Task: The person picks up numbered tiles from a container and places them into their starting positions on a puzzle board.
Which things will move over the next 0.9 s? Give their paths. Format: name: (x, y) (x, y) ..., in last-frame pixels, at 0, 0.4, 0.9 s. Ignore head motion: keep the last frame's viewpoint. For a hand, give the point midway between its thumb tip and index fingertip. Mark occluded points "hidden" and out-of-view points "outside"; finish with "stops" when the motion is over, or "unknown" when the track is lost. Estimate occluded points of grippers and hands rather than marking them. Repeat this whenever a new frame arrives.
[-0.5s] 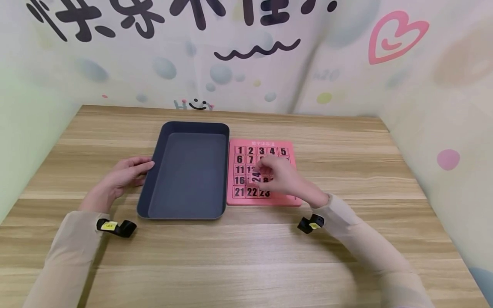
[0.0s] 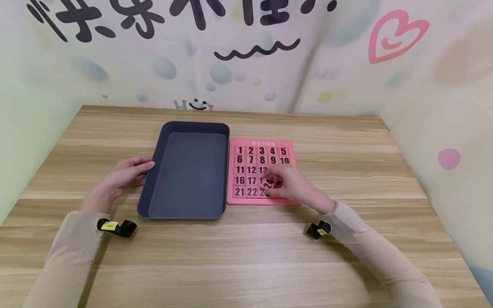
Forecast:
pink number 24 tile: (268, 184) (267, 186) (278, 192)
right hand: (262, 185) (265, 187) (276, 194)

